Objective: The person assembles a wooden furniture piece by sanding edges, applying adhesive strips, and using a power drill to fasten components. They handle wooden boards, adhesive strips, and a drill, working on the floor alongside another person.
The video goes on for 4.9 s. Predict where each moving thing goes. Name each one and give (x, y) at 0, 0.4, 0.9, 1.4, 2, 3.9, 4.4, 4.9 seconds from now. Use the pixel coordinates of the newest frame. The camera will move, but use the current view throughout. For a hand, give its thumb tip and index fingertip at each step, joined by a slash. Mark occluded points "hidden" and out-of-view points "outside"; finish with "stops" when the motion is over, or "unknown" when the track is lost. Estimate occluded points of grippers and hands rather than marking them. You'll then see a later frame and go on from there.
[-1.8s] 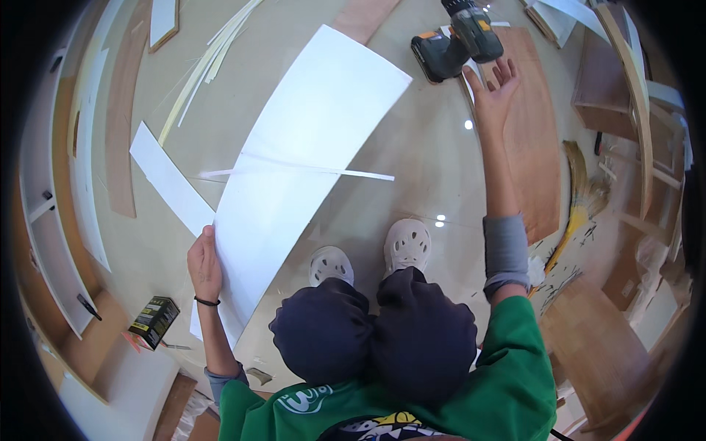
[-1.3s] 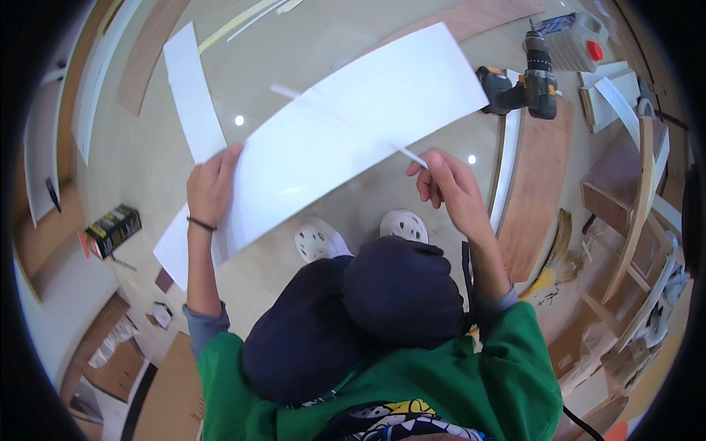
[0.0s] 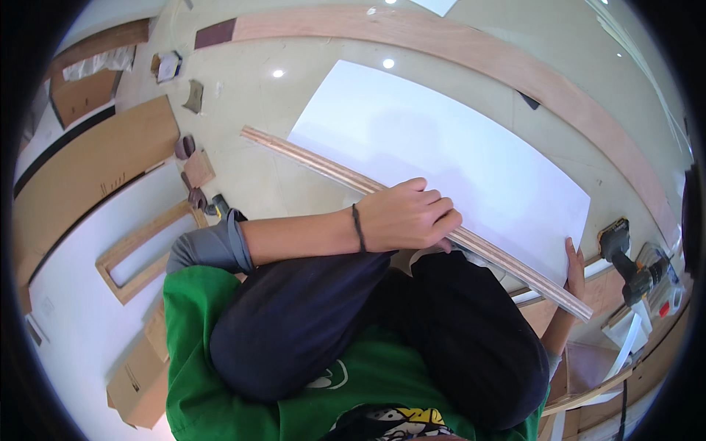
L-shaped plywood panel with white laminate: (430, 182) (429, 180) (483, 120) hidden hidden hidden hidden hidden
left hand: (449, 248)/(438, 220) (439, 242)/(433, 226) (424, 207)/(423, 198) (94, 18)/outside unknown
right hand: (570, 239)/(566, 234) (576, 247)/(574, 243) (653, 266)/(654, 255) unknown

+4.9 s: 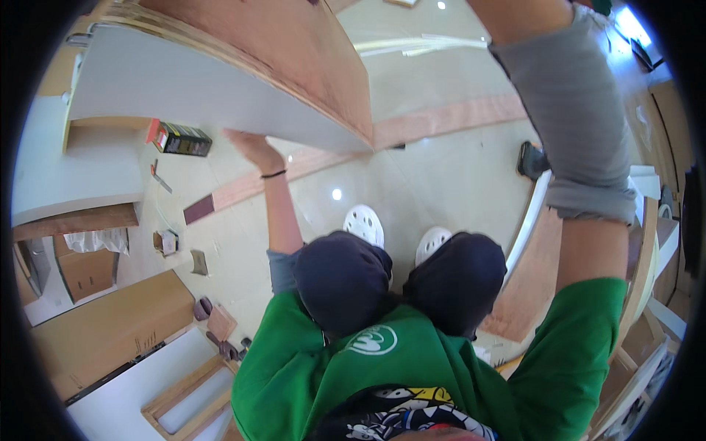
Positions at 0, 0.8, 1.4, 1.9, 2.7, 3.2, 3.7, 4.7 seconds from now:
L-shaped plywood panel with white laminate: (248, 77) (244, 53) (242, 56) (244, 52) (253, 41) (246, 36) (229, 35) (251, 58)
left hand: (220, 130)/(228, 104) (132, 109)/(160, 66) (130, 107)/(146, 68) (131, 108)/(146, 68) (132, 111)/(147, 73) (134, 108)/(155, 66) (138, 110)/(157, 69) (372, 172)/(297, 120)

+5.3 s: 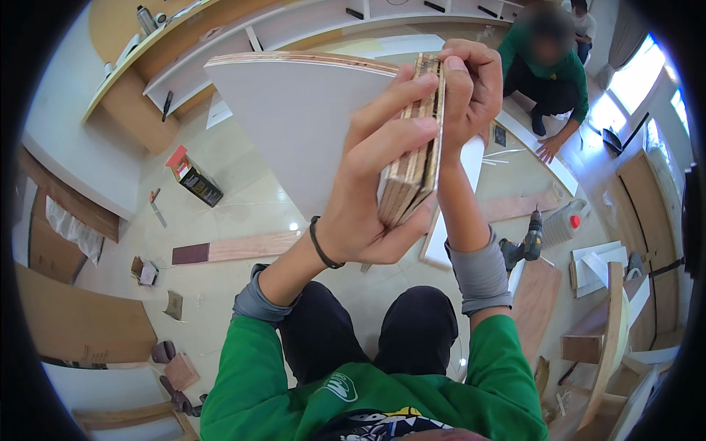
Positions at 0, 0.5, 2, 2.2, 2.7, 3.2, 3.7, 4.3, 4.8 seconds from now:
L-shaped plywood panel with white laminate: (353, 132) (328, 130) (301, 277) (297, 282) (303, 292) (320, 286) (355, 271) (363, 275) (361, 274)
left hand: (423, 181)/(421, 122) (342, 108)/(359, 51) (155, 328)/(150, 320) (165, 336)/(163, 329) (165, 337)/(163, 333) (343, 242)/(346, 216) (378, 284)/(389, 250) (380, 290)/(393, 256) (382, 292)/(393, 258)
right hand: (456, 56)/(450, 53) (411, 27)/(407, 23) (287, 309)/(246, 245) (290, 315)/(249, 256) (310, 318)/(273, 265) (307, 312)/(278, 269) (402, 296)/(396, 287) (394, 288)/(394, 277) (396, 288)/(397, 280)

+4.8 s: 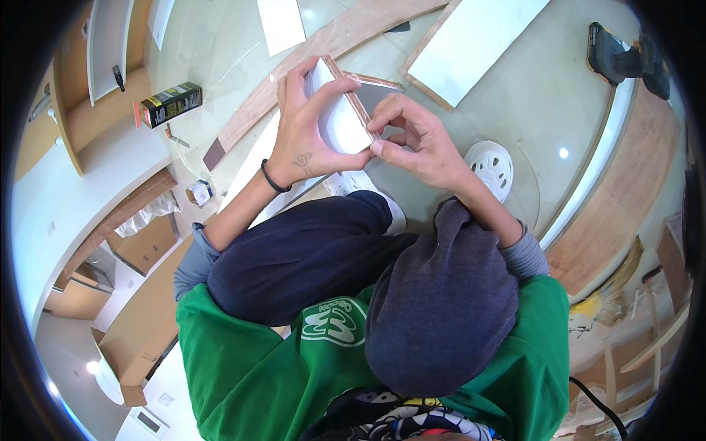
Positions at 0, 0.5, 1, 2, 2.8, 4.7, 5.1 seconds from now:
L-shaped plywood panel with white laminate: (296, 149) (277, 148) (267, 173) (264, 169) (249, 168) (288, 180) (284, 171)
left hand: (363, 148)/(357, 86) (368, 144)/(356, 83) (378, 148)/(361, 81) (371, 138)/(358, 77) (360, 127)/(347, 67) (367, 194)/(327, 123) (364, 168)/(320, 101)
right hand: (372, 146)/(372, 130) (390, 136)/(383, 121) (395, 132)/(372, 124) (393, 120)/(368, 118) (372, 104)/(359, 97) (403, 134)/(446, 158) (390, 125)/(441, 140)

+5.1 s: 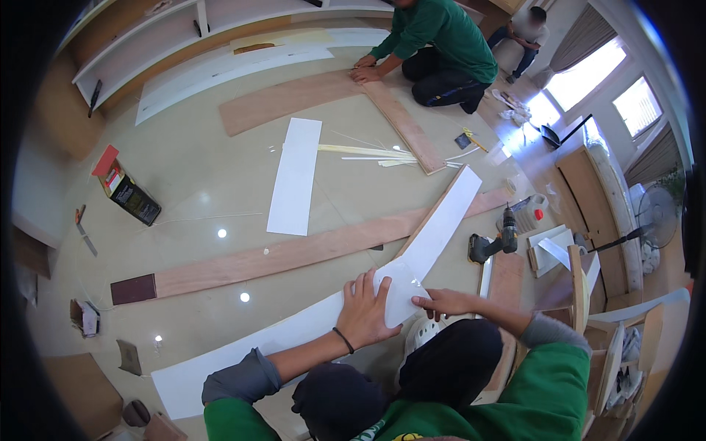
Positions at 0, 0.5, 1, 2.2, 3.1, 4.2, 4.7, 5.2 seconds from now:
L-shaped plywood panel with white laminate: (292, 336) (301, 319) (311, 327) (320, 340) (314, 338) (312, 330) (316, 335) (304, 335)
left hand: (397, 323)/(387, 277) (407, 309)/(413, 274) (412, 315)/(416, 286) (430, 320)/(420, 318) (432, 319)/(421, 319) (418, 316)/(410, 277) (411, 317)/(395, 272) (415, 317)/(394, 272)
right hand: (413, 297)/(422, 309) (414, 288)/(399, 296) (412, 292)/(394, 299) (395, 272)/(376, 282) (404, 264)/(383, 262) (426, 282)/(413, 275) (431, 290)/(436, 294) (424, 294)/(440, 305)

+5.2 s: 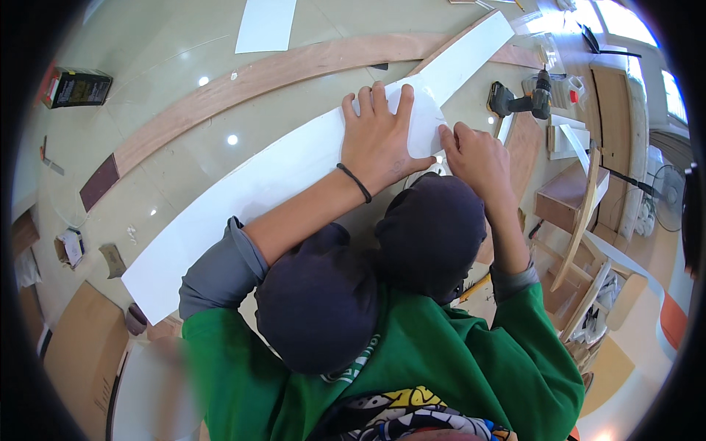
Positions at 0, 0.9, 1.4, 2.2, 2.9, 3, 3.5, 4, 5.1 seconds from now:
L-shaped plywood panel with white laminate: (276, 176) (270, 180) (289, 158) (272, 186) (276, 194) (268, 198) (267, 207) stops
left hand: (427, 157)/(406, 90) (431, 150)/(402, 73) (431, 146)/(394, 71) (413, 167)/(394, 89) (395, 182)/(365, 99) (366, 197)/(336, 112) (351, 218)/(325, 135) (349, 216)/(323, 133) (361, 227)/(335, 148)
right hand: (443, 128)/(460, 148) (437, 115)/(445, 137) (434, 118)/(458, 136) (415, 134)/(425, 147) (411, 137)/(435, 129) (403, 125)/(430, 122) (411, 133)/(428, 144) (403, 153)/(415, 156) (411, 171)/(435, 188)

